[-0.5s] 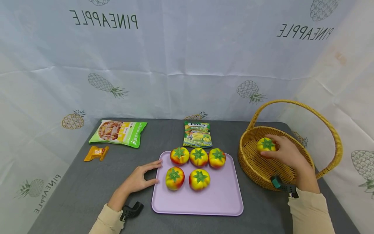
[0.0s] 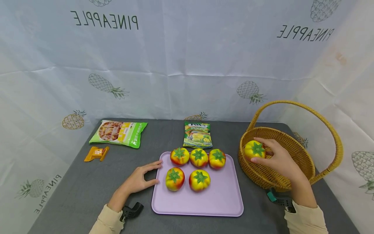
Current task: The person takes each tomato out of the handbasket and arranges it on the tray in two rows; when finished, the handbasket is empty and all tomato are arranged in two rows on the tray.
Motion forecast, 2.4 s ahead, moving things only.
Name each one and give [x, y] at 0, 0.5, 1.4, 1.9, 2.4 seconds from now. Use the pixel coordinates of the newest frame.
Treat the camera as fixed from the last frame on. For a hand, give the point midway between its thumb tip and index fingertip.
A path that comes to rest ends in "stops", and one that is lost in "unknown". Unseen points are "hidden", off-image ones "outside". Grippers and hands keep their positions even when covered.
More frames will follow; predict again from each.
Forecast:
yellow-red tomato with green top: [255, 151] [235, 168] [221, 180] stops
right hand: [255, 150] [233, 169] [217, 180] [220, 180] [222, 180]

